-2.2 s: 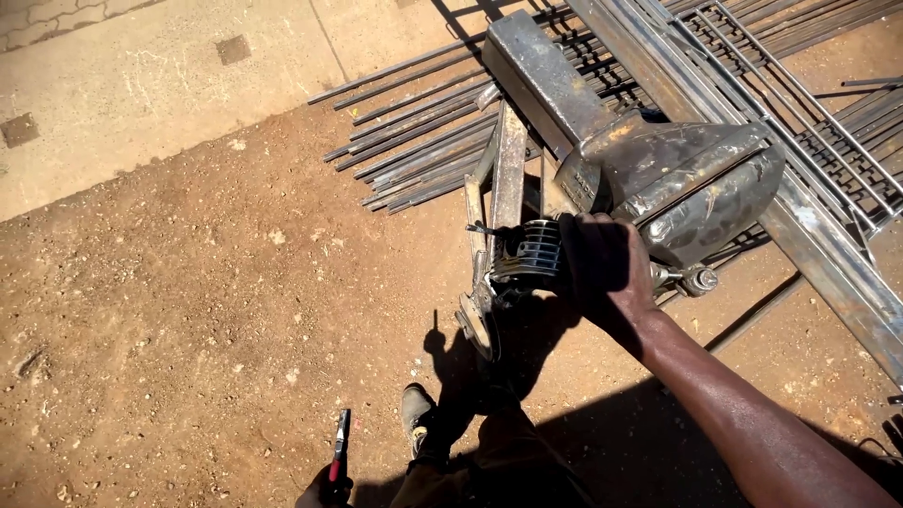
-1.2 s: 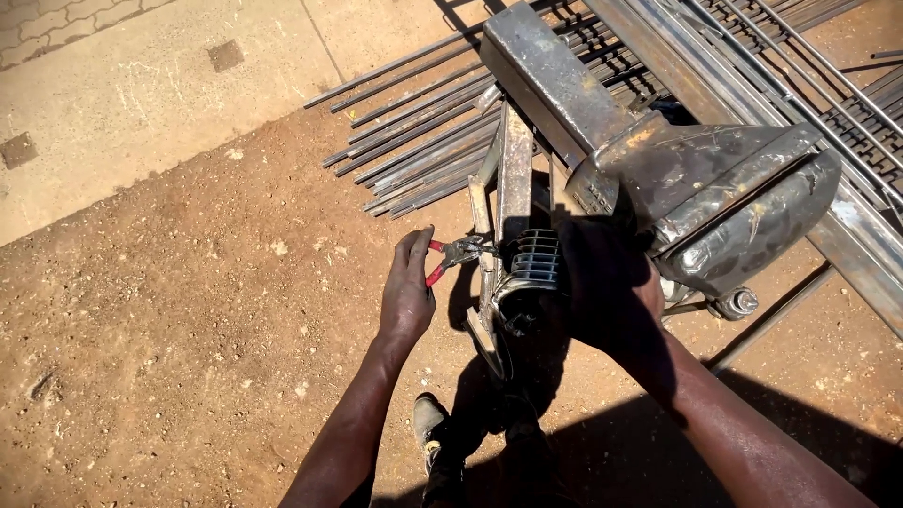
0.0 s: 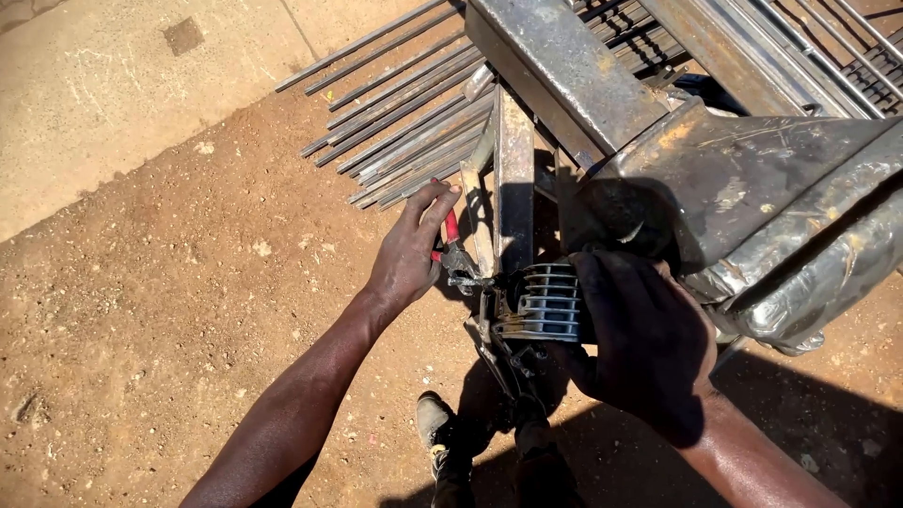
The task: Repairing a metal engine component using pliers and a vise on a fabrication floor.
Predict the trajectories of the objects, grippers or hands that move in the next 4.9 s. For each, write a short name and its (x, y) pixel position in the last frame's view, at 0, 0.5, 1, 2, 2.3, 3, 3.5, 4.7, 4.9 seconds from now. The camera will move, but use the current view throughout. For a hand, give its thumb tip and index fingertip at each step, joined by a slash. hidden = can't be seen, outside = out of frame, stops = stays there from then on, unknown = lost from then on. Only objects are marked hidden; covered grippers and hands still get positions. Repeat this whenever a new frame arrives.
red-handled pliers: (450, 251) (460, 255) (462, 256) (458, 268) stops
left hand: (436, 250)/(456, 190) (441, 259)/(459, 193) (481, 256)/(473, 218) (463, 264)/(464, 250) (453, 283)/(464, 251) (448, 285)/(462, 253) (450, 279)/(463, 256) (452, 280)/(461, 262) (455, 273)/(462, 263)
right hand: (549, 321)/(578, 255) (549, 328)/(583, 258) (554, 326)/(581, 257) (532, 332)/(579, 256) (531, 327)/(573, 258) (536, 318)/(575, 257) (547, 309)/(574, 254) (549, 311)/(581, 254) (542, 318)/(580, 252)

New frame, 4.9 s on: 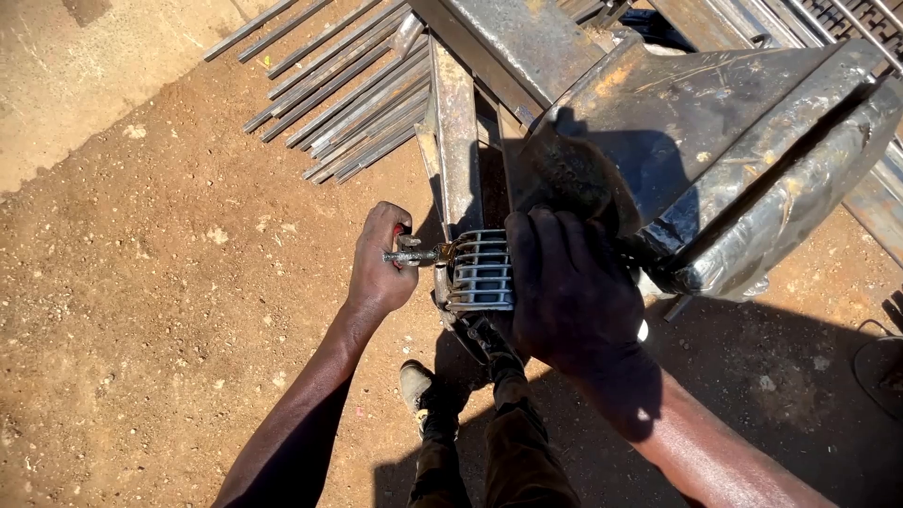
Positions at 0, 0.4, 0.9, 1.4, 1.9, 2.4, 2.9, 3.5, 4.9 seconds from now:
red-handled pliers: (404, 237) (397, 229) (386, 235) (350, 283) (337, 259) (423, 145) (448, 148) (476, 152) (476, 152)
finned metal engine cylinder head: (484, 271) (482, 271) (486, 276) (493, 268) (488, 264) (484, 282) (571, 308) (467, 364) hidden
left hand: (402, 243)/(407, 232) (397, 250)/(398, 214) (357, 244)/(379, 187) (360, 324)/(382, 297) (343, 269)/(354, 281) (399, 155)/(442, 102) (470, 107)/(495, 80) (417, 402)/(417, 288) unknown
right hand: (476, 287)/(513, 212) (489, 282)/(509, 213) (502, 288)/(507, 225) (524, 255)/(522, 203) (516, 262)/(512, 211) (546, 304)/(537, 232) (616, 346)/(673, 312) (541, 359)/(534, 340) (730, 294)/(764, 272)

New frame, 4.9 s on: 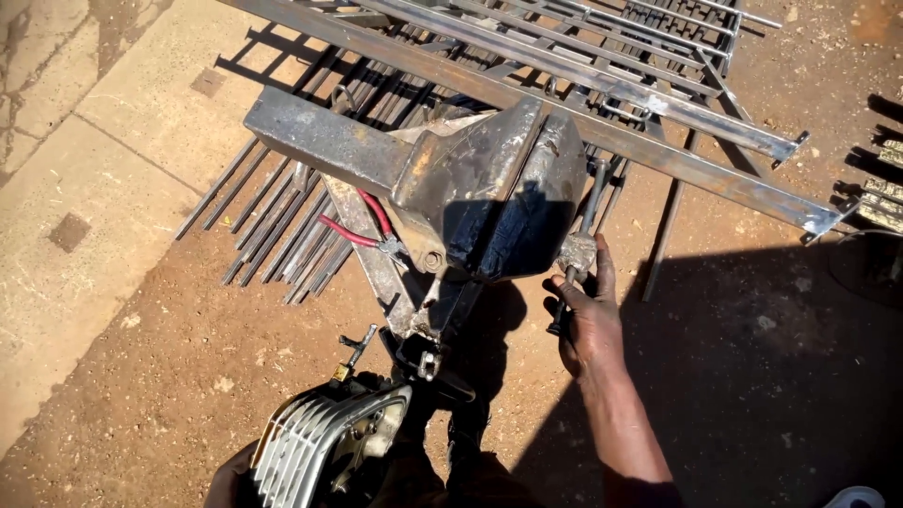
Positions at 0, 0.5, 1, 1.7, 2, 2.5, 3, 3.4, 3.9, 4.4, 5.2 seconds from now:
finned metal engine cylinder head: hidden hidden (332, 455) (319, 481) (324, 471) (317, 479) (324, 489) (366, 463) (407, 445) (404, 445) (388, 446)
right hand: (564, 268)/(597, 242) (589, 279)/(586, 277) (576, 238)/(582, 254) (586, 218)/(582, 209) (565, 295)/(603, 245) (567, 263)/(562, 251) (598, 223)/(592, 214) (584, 217)/(578, 214) (618, 217)/(595, 220) (618, 290)/(569, 281) (551, 207)/(564, 176)

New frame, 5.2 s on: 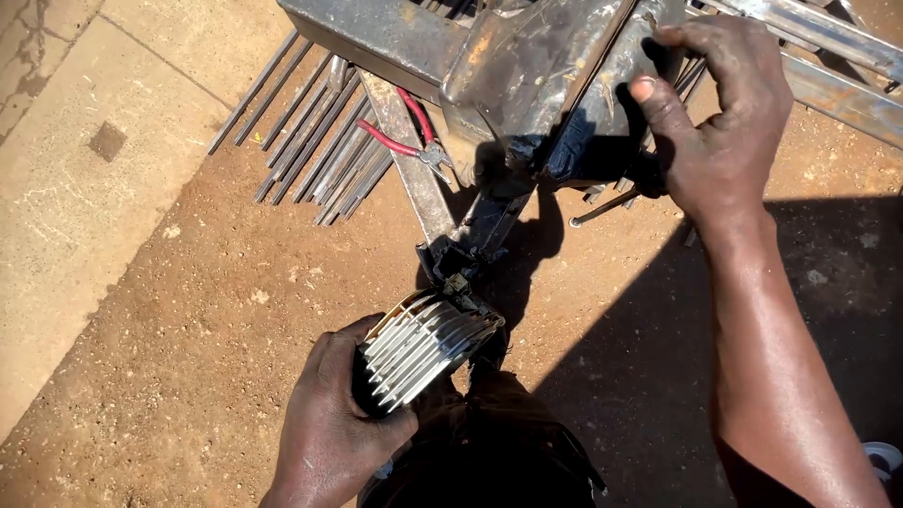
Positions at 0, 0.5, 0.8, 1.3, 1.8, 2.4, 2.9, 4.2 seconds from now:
finned metal engine cylinder head: (423, 350) (422, 368) (433, 368) (431, 360) (483, 303) (529, 280) stops
steel bench vise: (557, 85) (537, 91) (533, 91) (540, 97) (547, 81) (595, 72) stops
steel vise handle: (638, 183) (638, 183) (638, 183) (638, 183) (638, 183) (645, 182) (667, 216) (711, 113)
left hand: (397, 414)/(383, 323) (402, 429)/(383, 336) (416, 428)/(393, 339) (432, 418)/(392, 330) (503, 357)/(437, 276) (556, 329)/(478, 268) (539, 331)/(477, 269) (536, 329)/(486, 274)
right hand: (637, 92)/(657, 55) (571, 97)/(610, 63) (565, 87)/(609, 41) (577, 76)/(605, 66) (564, 82)/(601, 45) (591, 241)/(588, 209) (701, 282)/(683, 201) (724, 130)/(725, 69)

